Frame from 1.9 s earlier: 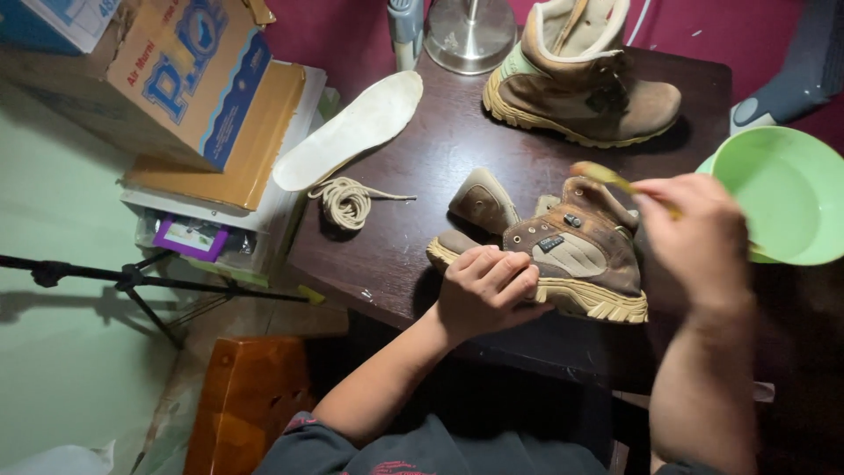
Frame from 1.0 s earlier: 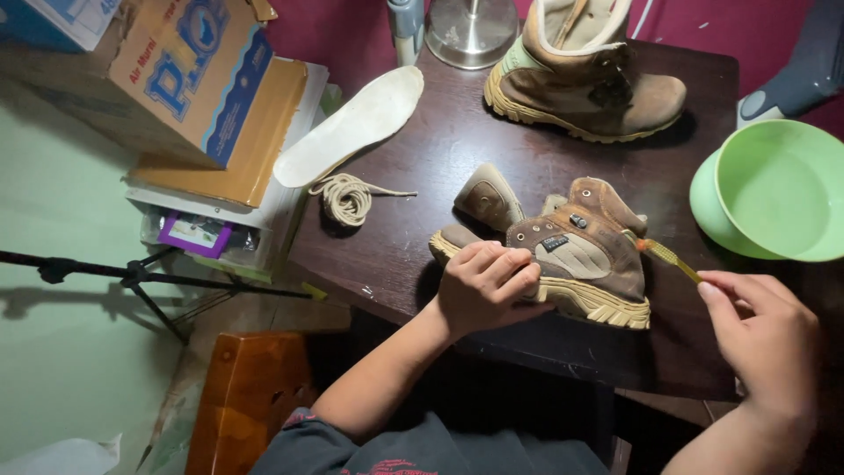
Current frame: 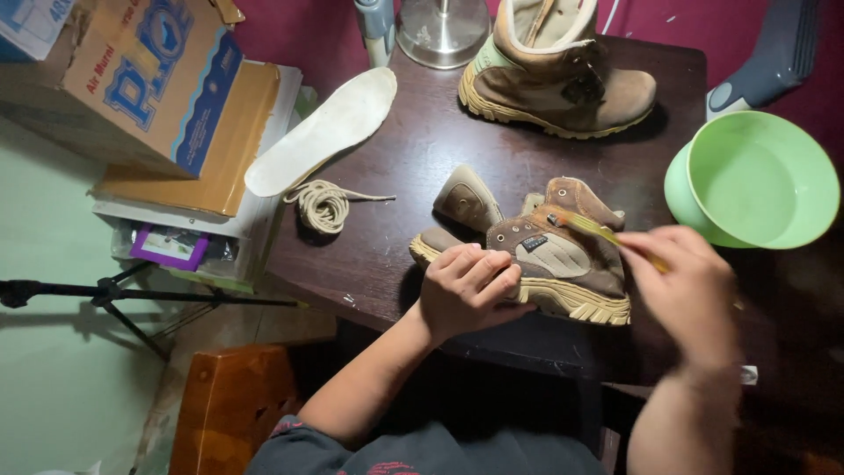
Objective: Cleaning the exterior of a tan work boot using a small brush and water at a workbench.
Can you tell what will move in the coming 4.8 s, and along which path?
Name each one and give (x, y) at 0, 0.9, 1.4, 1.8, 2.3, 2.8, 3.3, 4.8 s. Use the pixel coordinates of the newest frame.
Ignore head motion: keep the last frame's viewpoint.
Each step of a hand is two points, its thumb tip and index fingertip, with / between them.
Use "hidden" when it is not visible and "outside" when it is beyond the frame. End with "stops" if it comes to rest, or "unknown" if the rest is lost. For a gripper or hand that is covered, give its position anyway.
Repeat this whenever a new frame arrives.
tan work boot: (543, 260) (541, 262) (541, 260) (545, 259) (519, 227) (522, 221) stops
yellow toothbrush with orange tip: (611, 236) (602, 250) (611, 245) (674, 275) (615, 314) (600, 312) (567, 319) (539, 275)
left hand: (540, 301)/(514, 272) (538, 302)/(510, 273) (542, 306)/(514, 272) (541, 306)/(518, 266) (521, 288)/(513, 206) (523, 299)/(523, 225) (521, 324)/(512, 225) (520, 326)/(517, 226)
right hand: (625, 250)/(620, 234) (616, 262)/(611, 249) (624, 255)/(617, 245) (691, 288)/(688, 280) (632, 326)/(622, 316) (612, 326)/(603, 315) (592, 342)/(566, 314) (552, 289)/(540, 272)

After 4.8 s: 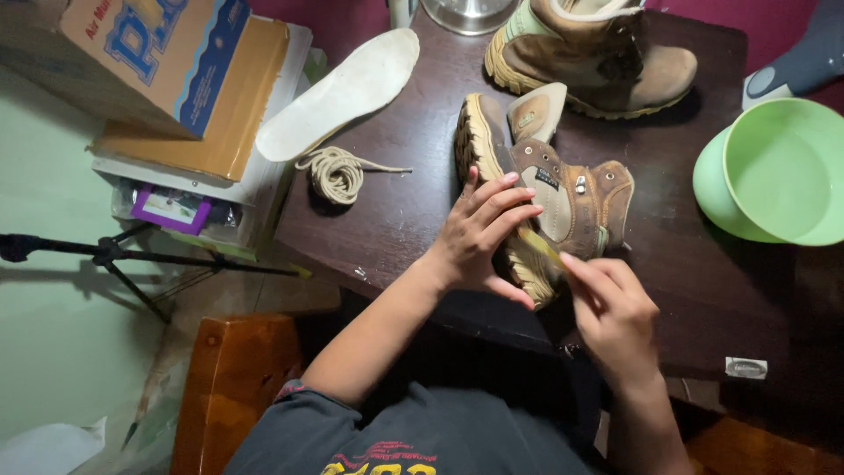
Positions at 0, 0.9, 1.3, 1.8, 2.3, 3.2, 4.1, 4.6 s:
tan work boot: (547, 201) (547, 201) (546, 203) (545, 201) (542, 198) (574, 225) (551, 273) (554, 273)
yellow toothbrush with orange tip: (561, 261) (589, 326) (585, 326) (555, 286) (575, 250) (620, 261) (669, 215) (683, 213)
left hand: (539, 312)/(544, 208) (537, 313)/(542, 213) (538, 315)/(541, 211) (538, 314)/(534, 198) (555, 303)/(533, 230) (541, 296)/(522, 233) (513, 286)/(516, 274) (537, 289)/(533, 271)
right hand: (572, 276)/(562, 258) (618, 350)/(594, 325) (617, 365)/(590, 326) (569, 305)/(559, 283) (594, 263)/(572, 243) (635, 280)/(624, 256) (687, 233)/(676, 208) (700, 234)/(693, 212)

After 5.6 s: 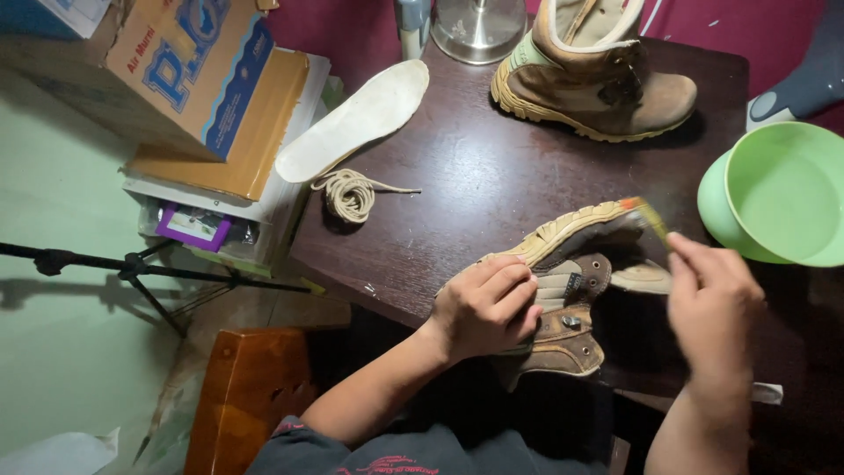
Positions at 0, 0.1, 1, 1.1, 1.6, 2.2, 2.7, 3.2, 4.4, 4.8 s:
yellow toothbrush with orange tip: (665, 235) (675, 241) (551, 257) (589, 244) (554, 260) (549, 263) (586, 236) (646, 232) (563, 262) (696, 228)
right hand: (679, 257)/(673, 237) (689, 259)/(683, 240) (573, 290)/(559, 258) (619, 282)/(595, 247) (578, 294)/(564, 261) (566, 299)/(558, 262) (617, 278)/(591, 238) (663, 255)/(654, 234) (585, 292)/(572, 262) (713, 249)/(711, 229)

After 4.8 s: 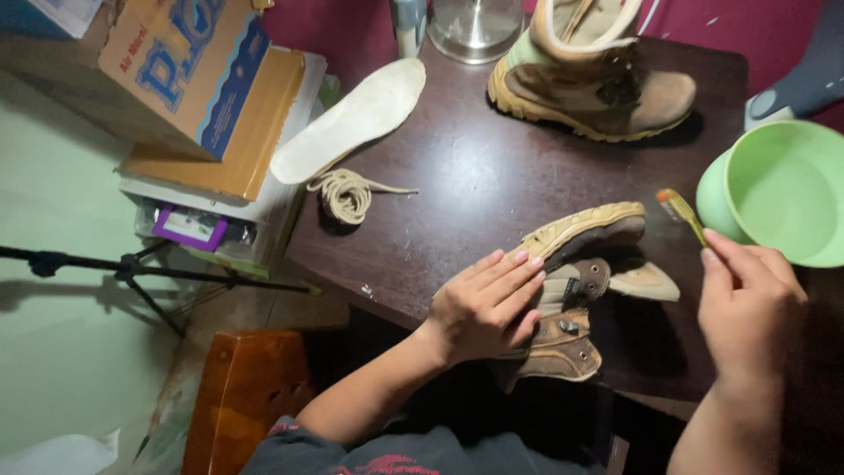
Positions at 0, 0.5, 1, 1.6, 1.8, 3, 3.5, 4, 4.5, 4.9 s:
tan work boot: (557, 288) (558, 285) (556, 286) (558, 286) (556, 288) (509, 213) (518, 236) stops
yellow toothbrush with orange tip: (698, 230) (677, 223) (685, 227) (682, 231) (575, 273) (604, 233) (611, 230) (588, 236) (608, 226) (663, 220)
left hand: (537, 309)/(544, 275) (538, 309)/(544, 274) (538, 307)/(544, 274) (538, 308)/(543, 275) (540, 307)/(543, 274) (442, 195)/(486, 173) (474, 295)/(445, 217) (470, 297)/(445, 216) (470, 302)/(453, 218) (470, 302)/(452, 215)
right hand: (715, 251)/(713, 231) (689, 243)/(690, 224) (698, 247)/(695, 226) (690, 258)/(682, 238) (604, 307)/(586, 278) (614, 245)/(611, 228) (620, 241)/(612, 223) (612, 281)/(595, 241) (621, 246)/(613, 226) (676, 240)/(672, 222)

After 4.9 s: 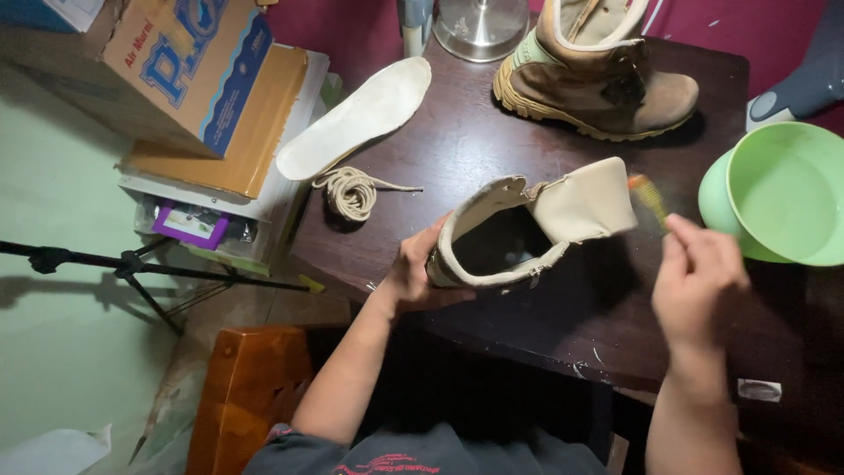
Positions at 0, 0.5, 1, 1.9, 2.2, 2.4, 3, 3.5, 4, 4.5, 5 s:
yellow toothbrush with orange tip: (663, 218) (653, 248) (651, 232) (642, 230) (661, 228) (600, 239) (638, 233) (658, 195) (665, 189) (653, 167) (639, 189)
right hand: (676, 237)/(673, 220) (664, 267)/(662, 249) (664, 252)/(660, 233) (653, 247)/(650, 229) (671, 250)/(670, 229) (614, 262)/(606, 247) (644, 244)/(643, 230) (670, 212)/(664, 195) (678, 204)/(672, 186) (668, 183)/(659, 166) (647, 197)/(642, 182)

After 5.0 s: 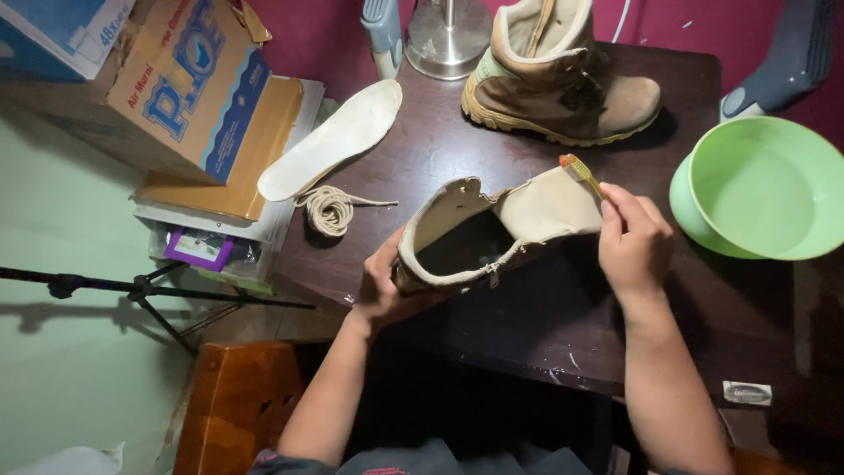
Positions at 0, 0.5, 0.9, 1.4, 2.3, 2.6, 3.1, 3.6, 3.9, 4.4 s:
tan work boot: (491, 232) (424, 196) (397, 169) (371, 200) (551, 103) (570, 95) (563, 102) stops
tan work boot: (557, 82) (557, 82) (557, 82) (545, 69) (507, 303) (514, 297) (500, 233) (505, 238) (519, 235) (513, 232)
yellow toothbrush with orange tip: (600, 193) (620, 183) (638, 196) (541, 74) (550, 378) (536, 371) (554, 251) (621, 243) (635, 216) (647, 250)
left hand: (439, 295)/(413, 220) (390, 208)/(357, 177) (356, 174)/(335, 136) (319, 219)/(302, 169) (511, 115)/(492, 58) (532, 98)/(523, 43) (453, 280)/(465, 176) (462, 249)/(433, 199) (479, 281)/(460, 241) (471, 279)/(449, 235)
right hand: (609, 200)/(602, 186) (631, 195)/(627, 180) (585, 199)/(614, 181) (537, 96)/(547, 73) (563, 362)/(540, 349) (544, 358)/(527, 344) (526, 253)/(536, 216) (585, 253)/(616, 222) (624, 224)/(620, 221) (629, 253)/(626, 243)

